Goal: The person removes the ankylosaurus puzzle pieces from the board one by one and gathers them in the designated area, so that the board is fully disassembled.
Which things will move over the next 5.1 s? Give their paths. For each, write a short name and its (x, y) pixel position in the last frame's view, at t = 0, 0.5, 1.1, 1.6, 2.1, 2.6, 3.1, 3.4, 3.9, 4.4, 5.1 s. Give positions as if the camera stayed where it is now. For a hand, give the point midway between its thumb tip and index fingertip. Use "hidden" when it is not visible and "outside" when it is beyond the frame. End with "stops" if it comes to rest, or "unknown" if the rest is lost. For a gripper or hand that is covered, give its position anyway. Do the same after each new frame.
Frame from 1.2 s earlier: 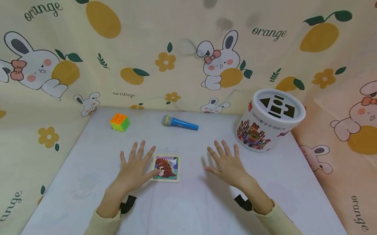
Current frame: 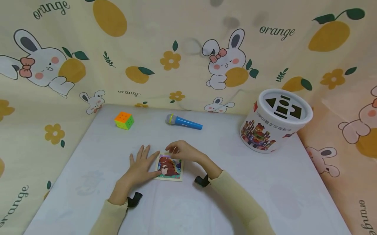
pink and red dinosaur corner puzzle piece: (163, 160) (163, 160) (163, 160) (163, 159) (163, 159) (163, 156) (182, 149) (189, 156) (193, 159) (193, 160) hidden
right hand: (172, 153) (165, 156) (167, 156) (165, 157) (165, 155) (166, 153) (185, 146) (192, 153) (196, 156) (196, 158) (172, 157)

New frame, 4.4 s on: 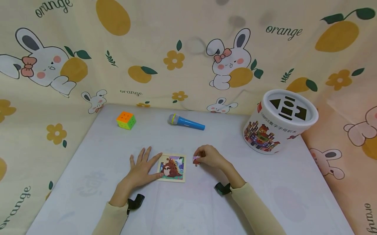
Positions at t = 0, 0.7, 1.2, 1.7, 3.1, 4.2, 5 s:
spiky dinosaur back edge puzzle piece: (172, 160) (172, 160) (171, 161) (171, 160) (171, 157) (205, 159) (208, 161)
right hand: (198, 158) (175, 158) (171, 160) (172, 161) (173, 155) (207, 153) (211, 157)

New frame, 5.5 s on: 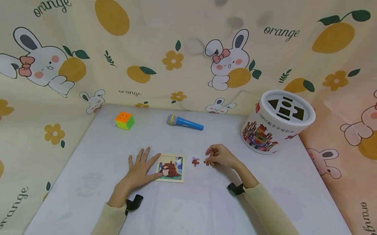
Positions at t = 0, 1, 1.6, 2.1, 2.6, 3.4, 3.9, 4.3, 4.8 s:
right hand: (210, 157) (212, 159) (212, 159) (197, 154) (181, 160) stops

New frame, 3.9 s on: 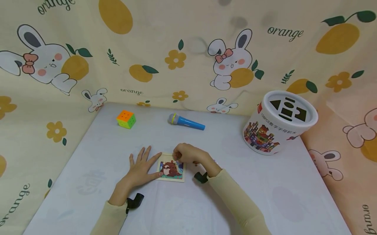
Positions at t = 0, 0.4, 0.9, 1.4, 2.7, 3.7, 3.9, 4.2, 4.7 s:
lilac and green corner puzzle piece: (178, 161) (178, 160) (178, 159) (178, 156) (223, 164) stops
right hand: (181, 162) (181, 162) (180, 160) (181, 156) (226, 159) (227, 160) (227, 160) (223, 154) (188, 154)

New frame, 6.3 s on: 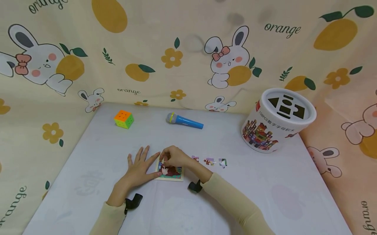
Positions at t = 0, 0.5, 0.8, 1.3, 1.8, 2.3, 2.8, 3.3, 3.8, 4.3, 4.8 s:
blue dinosaur face edge puzzle piece: (163, 166) (163, 165) (163, 163) (173, 162) (192, 172) (194, 173) stops
right hand: (166, 163) (166, 163) (166, 161) (178, 160) (195, 169) (198, 171) (199, 172) (200, 171) (199, 176) (197, 172) (182, 162)

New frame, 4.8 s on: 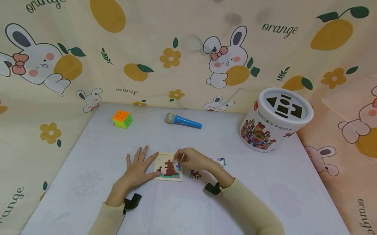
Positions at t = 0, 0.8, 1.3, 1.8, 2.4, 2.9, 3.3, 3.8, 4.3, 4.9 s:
dark red dinosaur body puzzle piece: (169, 165) (169, 165) (169, 165) (169, 165) (169, 164) (170, 163) (181, 160) (204, 170) (208, 175) (209, 175)
right hand: (181, 162) (172, 162) (173, 163) (174, 163) (173, 164) (173, 163) (184, 158) (207, 166) (210, 170) (212, 171)

